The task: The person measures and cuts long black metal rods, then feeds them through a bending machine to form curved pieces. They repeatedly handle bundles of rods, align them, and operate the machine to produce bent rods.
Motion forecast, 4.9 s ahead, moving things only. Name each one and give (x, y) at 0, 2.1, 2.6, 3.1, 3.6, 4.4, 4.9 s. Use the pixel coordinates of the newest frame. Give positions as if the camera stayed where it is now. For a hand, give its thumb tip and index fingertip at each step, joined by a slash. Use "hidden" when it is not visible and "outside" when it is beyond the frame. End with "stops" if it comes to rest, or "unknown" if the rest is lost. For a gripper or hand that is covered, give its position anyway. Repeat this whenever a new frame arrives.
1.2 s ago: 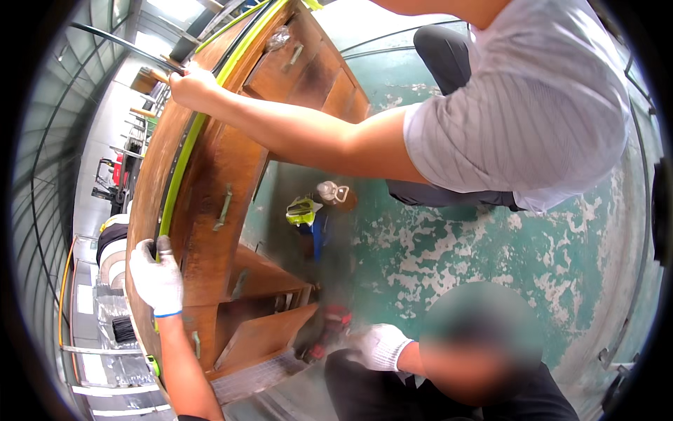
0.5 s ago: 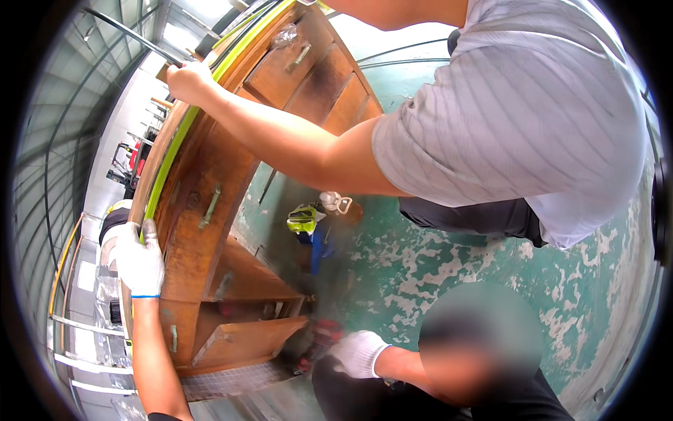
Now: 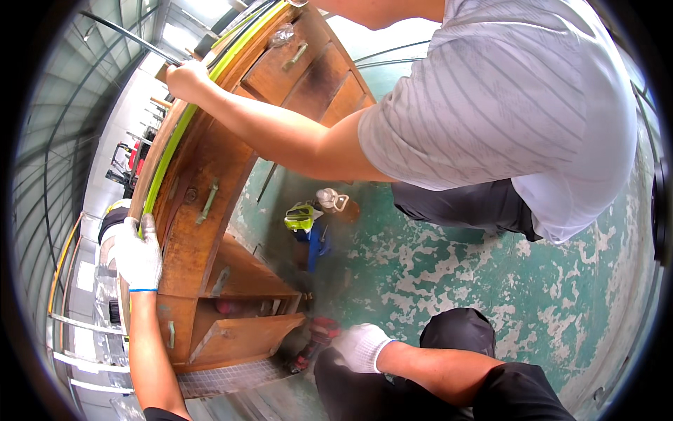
left hand: (146, 215)/(136, 224) (133, 365)/(142, 362) (162, 376)/(179, 370) outside outside outside outside
right hand: (339, 359)/(345, 350) outside outside outside outside outside outside

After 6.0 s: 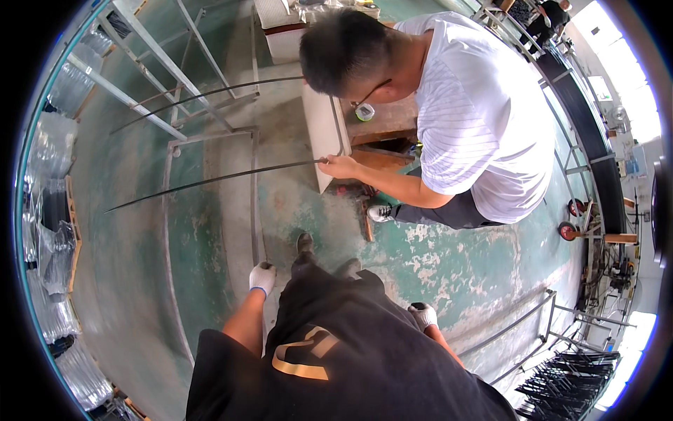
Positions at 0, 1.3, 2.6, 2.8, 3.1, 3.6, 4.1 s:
left hand: (273, 267)/(273, 268) (290, 265)/(289, 266) (290, 268)/(289, 268) (290, 266)/(288, 268) (290, 265)/(288, 267) (289, 265)/(287, 264) (279, 260)/(279, 262)
right hand: (411, 306)/(412, 303) (412, 296)/(412, 293) (414, 296)/(416, 292) (414, 295)/(415, 291) (413, 296)/(415, 291) (410, 296)/(411, 292) (398, 297)/(399, 295)

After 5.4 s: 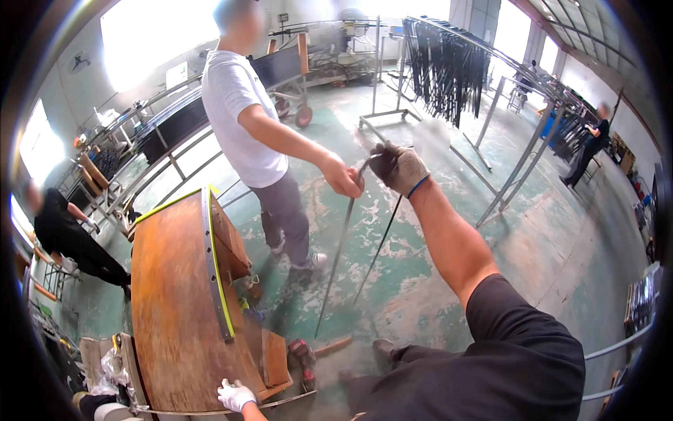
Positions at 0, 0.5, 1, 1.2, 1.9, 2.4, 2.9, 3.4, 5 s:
green tape measure: hidden (266, 372) (365, 281) (343, 261) (331, 121) (344, 80) (342, 68) (340, 64) (337, 57)
U-shaped black metal rod: (370, 160) (439, 122) (427, 120) (414, 110) (378, 73) (351, 74) (345, 69) (340, 71) (328, 79)
left hand: (237, 384)/(226, 382) (260, 373)/(257, 363) (358, 281)/(357, 273) (340, 262)/(341, 255) (330, 116)/(335, 119) (345, 76)/(349, 80) (343, 66)/(345, 68) (338, 63)/(340, 64) (336, 58)/(337, 59)
right hand: (388, 139)/(380, 144) (415, 147)/(408, 148) (412, 153)/(408, 155) (408, 144)/(405, 146) (384, 97)/(384, 99) (353, 79)/(353, 78) (352, 68)/(352, 67) (352, 60)/(352, 61) (392, 71)/(395, 74)

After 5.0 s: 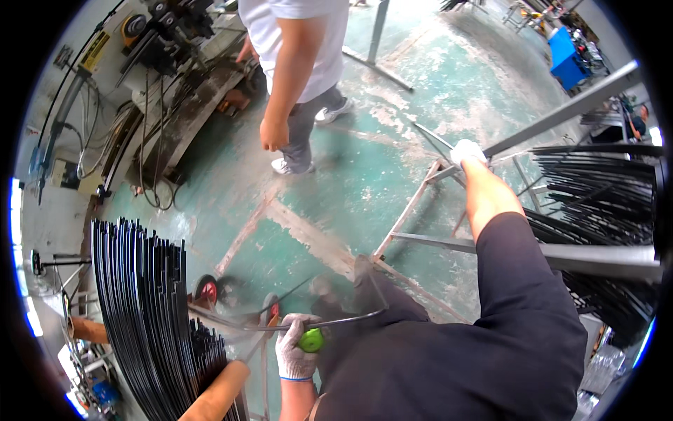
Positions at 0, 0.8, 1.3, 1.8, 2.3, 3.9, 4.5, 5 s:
green tape measure: (310, 340) (307, 322) (293, 298) (318, 141) outside (279, 84) (137, 327) hidden
U-shaped black metal rod: (300, 326) (302, 305) (297, 279) (385, 61) hidden hidden hidden hidden
U-shaped black metal rod: (452, 147) (408, 98) outside (470, 24) hidden hidden hidden hidden
left hand: (294, 321)/(304, 321) (297, 301)/(305, 297) (276, 273)/(295, 247) outside unknown
right hand: (457, 150)/(459, 151) (429, 115)/(442, 111) (409, 24)/outside (561, 87)/(539, 25) unknown

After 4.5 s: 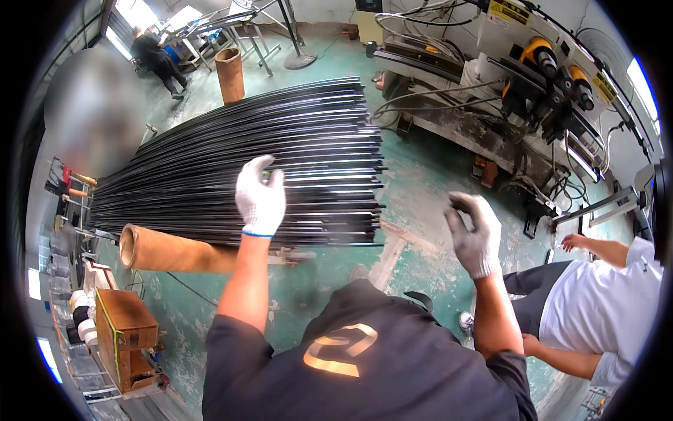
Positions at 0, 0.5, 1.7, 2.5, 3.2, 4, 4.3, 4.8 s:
green tape measure: (267, 175) hidden hidden hidden (251, 197) (248, 199) (250, 200) (245, 197)
bundle of straight black rods: hidden hidden hidden hidden hidden (217, 159) (216, 156) (229, 127)
left hand: (279, 172)/(269, 158) (260, 191)/(254, 179) (253, 196)/(244, 190) (250, 196)/(240, 191) (260, 198)/(252, 190) (259, 195)/(251, 188) (260, 194)/(252, 188) (208, 152)/(228, 149)
right hand: (452, 211)/(456, 199) (319, 167)/(327, 137) (331, 159)/(330, 149) (311, 166)/(305, 159) (324, 161)/(327, 148) (324, 162)/(328, 144) (316, 160)/(328, 147) (398, 116)/(412, 107)

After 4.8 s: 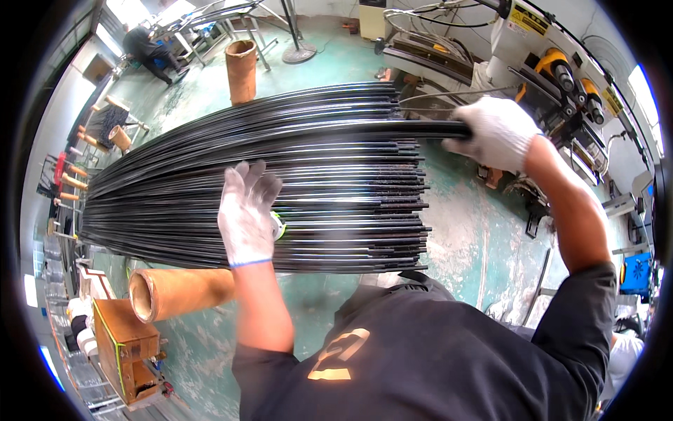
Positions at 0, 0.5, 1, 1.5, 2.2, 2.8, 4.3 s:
bundle of straight black rods: (252, 142) (442, 158) (561, 150) (553, 112) (541, 94) (537, 100) (547, 100)
left hand: (227, 173)/(250, 167) (261, 132)/(278, 129) (426, 23)/(430, 24) (501, 50)/(505, 56) (424, 22)/(429, 27) (463, 40)/(468, 47) (452, 35)/(455, 39)
right hand: (456, 141)/(467, 132) (597, 180)/(600, 173) (592, 192)/(597, 187) (583, 141)/(583, 141) (574, 119)/(571, 116) (563, 115)/(565, 119) (575, 117)/(568, 116)

